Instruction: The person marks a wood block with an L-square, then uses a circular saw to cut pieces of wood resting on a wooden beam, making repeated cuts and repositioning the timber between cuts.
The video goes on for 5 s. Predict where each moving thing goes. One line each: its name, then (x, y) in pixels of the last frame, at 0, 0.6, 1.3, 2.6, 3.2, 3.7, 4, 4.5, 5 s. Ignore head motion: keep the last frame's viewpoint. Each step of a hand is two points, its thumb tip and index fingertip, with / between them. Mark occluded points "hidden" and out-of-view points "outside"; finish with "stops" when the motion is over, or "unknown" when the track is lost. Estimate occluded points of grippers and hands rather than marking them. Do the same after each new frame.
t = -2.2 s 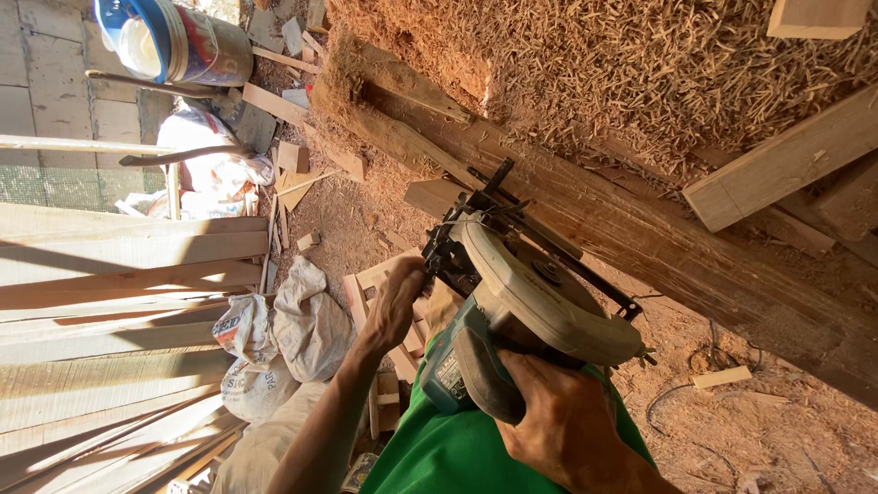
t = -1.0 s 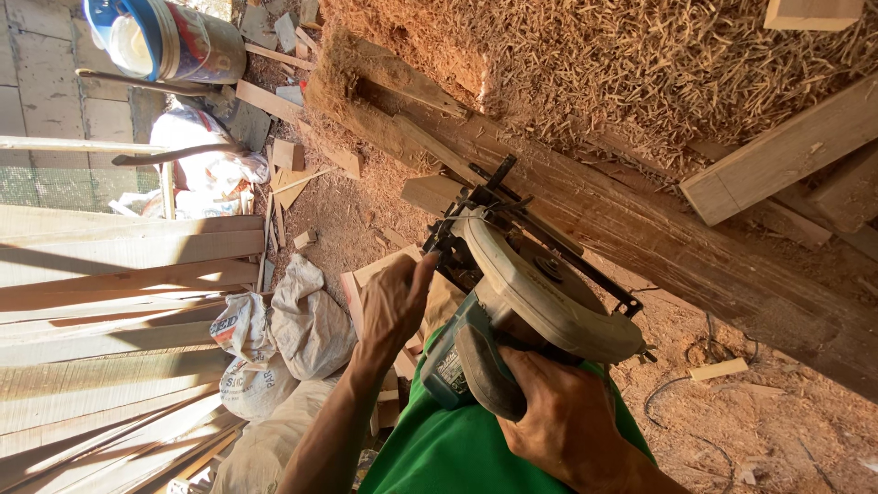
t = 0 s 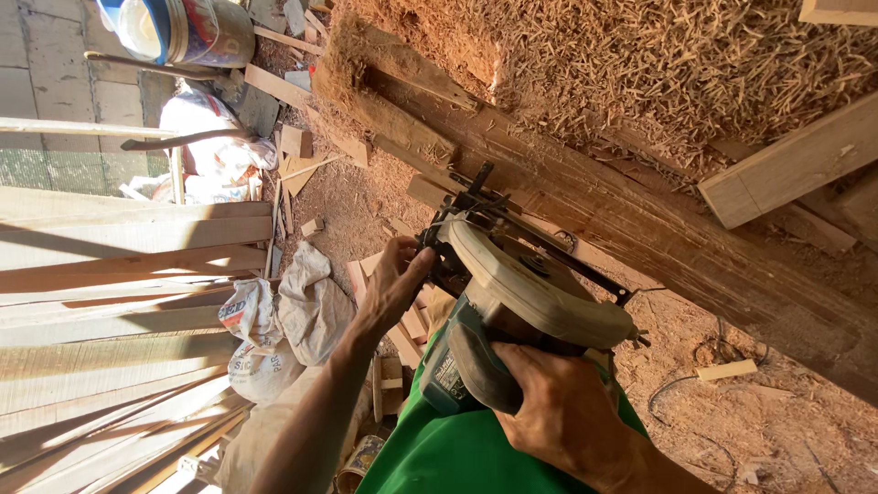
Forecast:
teal and silver circular saw: (508, 302) (496, 294) (466, 294) (548, 304) (533, 305) stops
left hand: (425, 255)/(416, 255) (415, 248)/(417, 256) (393, 247)/(402, 242) (481, 271)/(456, 251) (474, 261)/(442, 272) (443, 263)/(444, 275) stops
right hand: (490, 410)/(489, 341) (470, 407)/(464, 340) (453, 385)/(454, 364) (513, 410)/(533, 345) (506, 420)/(512, 348) (500, 412)/(504, 352) (504, 419)/(513, 353) stops

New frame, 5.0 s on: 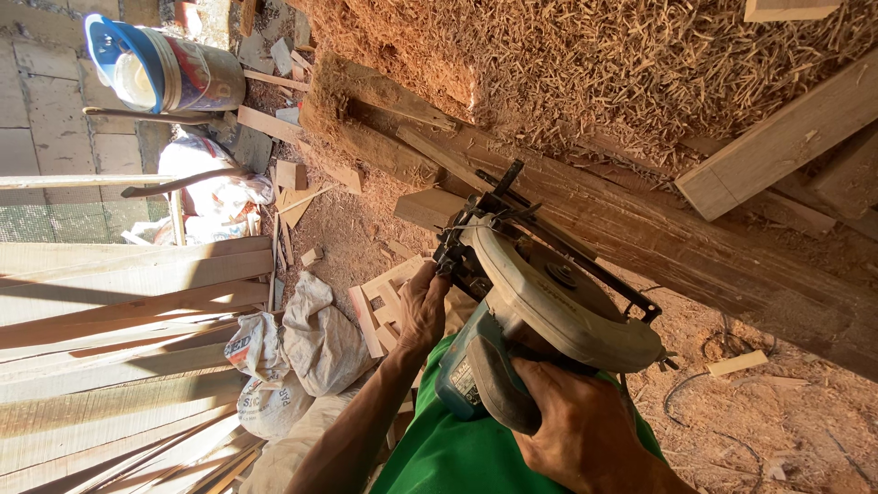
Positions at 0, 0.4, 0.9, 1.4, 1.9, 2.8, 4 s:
teal and silver circular saw: (531, 306) (528, 306) (520, 308) (498, 299) (475, 299) (458, 301) (460, 297)
left hand: (438, 276)/(443, 287) (426, 265)/(421, 287) (448, 279)/(430, 293) (427, 268)/(414, 274) (402, 266)/(407, 270) (387, 270)/(392, 270) (388, 268)/(387, 277)
right hand: (516, 425)/(515, 355) (513, 426)/(509, 351) (505, 428)/(505, 354) (484, 407)/(479, 349) (468, 396)/(453, 351) (455, 396)/(444, 364) (461, 401)/(452, 363)

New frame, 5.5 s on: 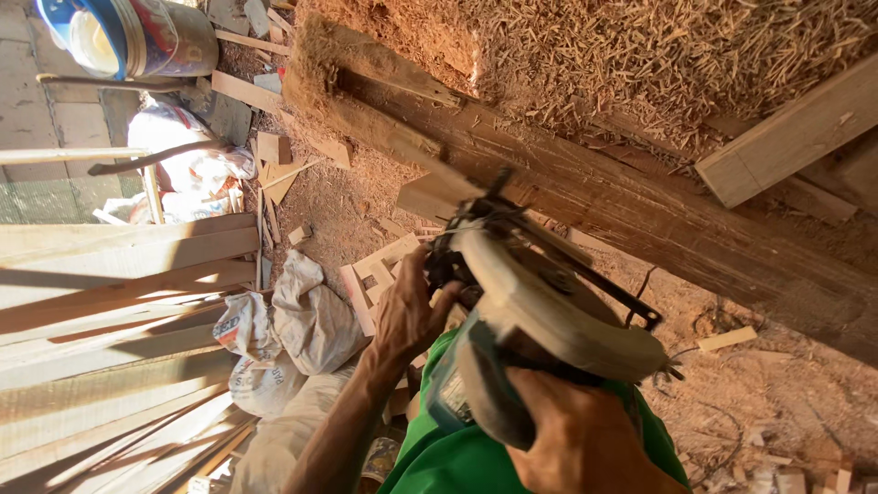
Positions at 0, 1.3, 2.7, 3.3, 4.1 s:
left hand: (450, 283)/(430, 256) (436, 269)/(442, 289) (443, 282)/(443, 289) (449, 283)/(437, 285) (448, 269)/(427, 293)
right hand: (505, 423)/(502, 371) (519, 433)/(517, 374) (519, 433)/(522, 372) stops

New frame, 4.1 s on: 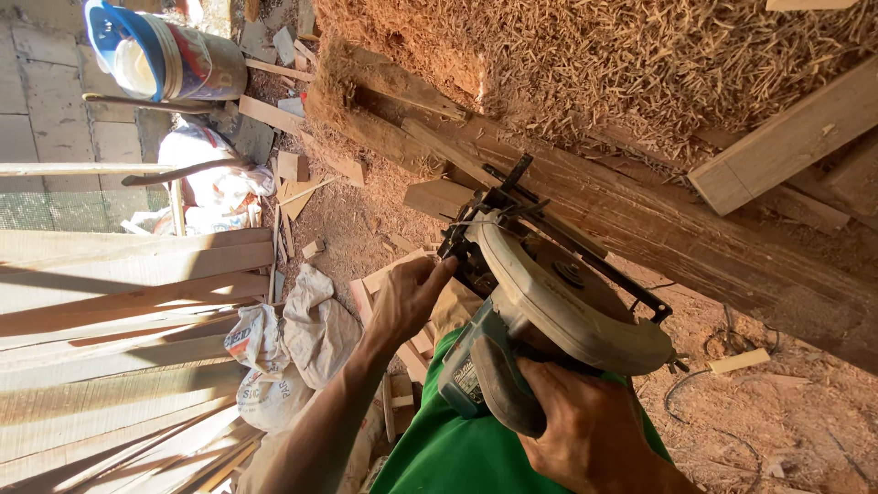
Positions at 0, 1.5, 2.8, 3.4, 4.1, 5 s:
teal and silver circular saw: (536, 305) (479, 296) (464, 292) (465, 291) (467, 288) (456, 290)
left hand: (452, 264)/(432, 288) (401, 261)/(407, 263) (391, 257)/(396, 259) (391, 259)/(394, 269) (391, 258)/(391, 271) (380, 259)/(381, 273)
right hand: (517, 418)/(521, 360) (472, 392)/(460, 347) (459, 385)/(450, 356) (465, 389)/(457, 359) (469, 381)/(456, 347) (461, 380)/(453, 354)

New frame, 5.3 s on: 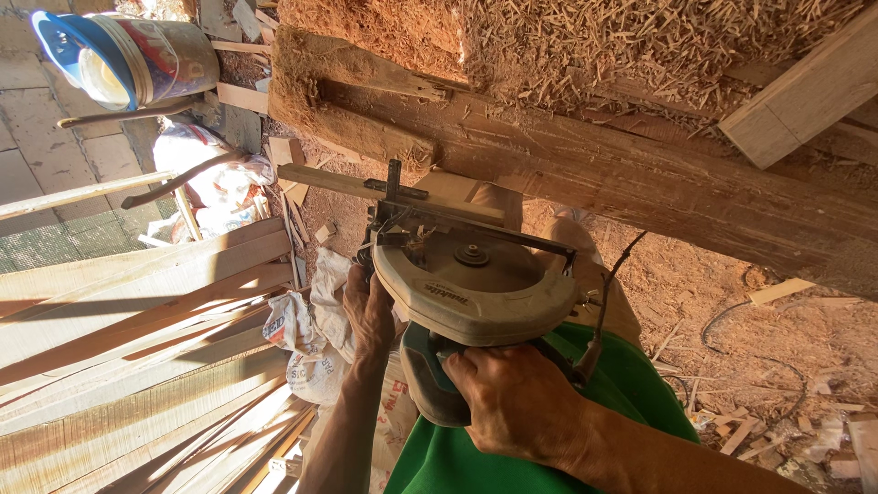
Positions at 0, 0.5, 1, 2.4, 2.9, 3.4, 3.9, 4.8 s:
teal and silver circular saw: (462, 295) (456, 296) (452, 296) (442, 296) (437, 295) (431, 295) (425, 288) (340, 252)
left hand: (378, 268)/(383, 276) (375, 268)/(380, 274) (370, 270)/(377, 276) (362, 269)/(364, 283) (359, 267)/(366, 273) (354, 265)/(361, 266) (350, 261)/(357, 260) (278, 223)/(279, 212)
right hand: (476, 401)/(463, 376) (468, 404)/(455, 375) (464, 399)/(452, 375) (453, 402)/(440, 372) (446, 398)/(434, 369) (440, 397)/(430, 367) (433, 394)/(421, 363) (324, 337)/(323, 324)

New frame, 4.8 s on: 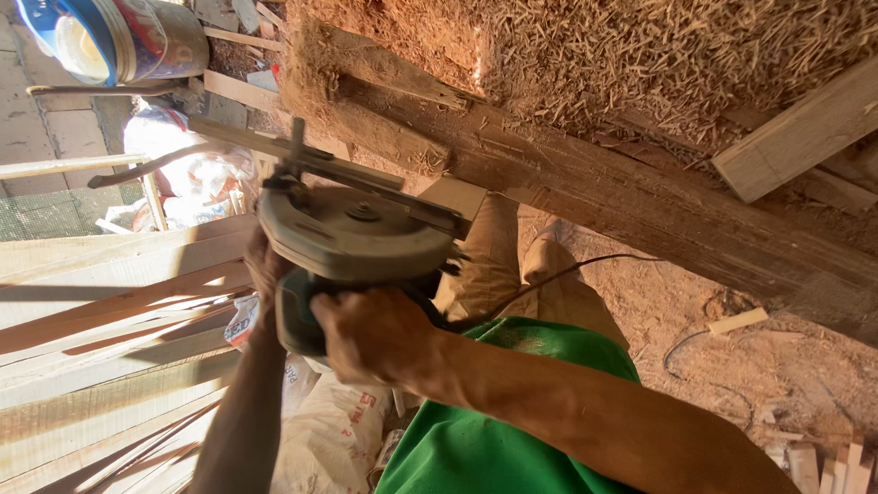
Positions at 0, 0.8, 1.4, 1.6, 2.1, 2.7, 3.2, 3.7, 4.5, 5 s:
teal and silver circular saw: (350, 251) (536, 309) (713, 317) (688, 310) (684, 300) (670, 291) (667, 290) (669, 292) (667, 313) (514, 315)
short wood block: (453, 200) (457, 232) (462, 261) (484, 258) (482, 262) (459, 262) (435, 254) (457, 221) (426, 231) (426, 231)
left hand: (284, 217)/(284, 207) (372, 209)/(392, 188) (506, 315)/(456, 273) (543, 339)/(487, 291) (531, 354)/(483, 303) (502, 331)/(462, 286) (445, 278)/(449, 254) (447, 206)/(460, 195) (408, 224)/(389, 188) (436, 265)/(422, 254)
right hand: (333, 335)/(333, 322) (544, 397)/(545, 346) (707, 374)/(729, 359) (694, 367)/(715, 353) (681, 356)/(697, 344) (645, 343)/(659, 323) (636, 347)/(649, 325) (624, 350)/(641, 328) (644, 385)/(660, 359) (514, 431)/(506, 370)

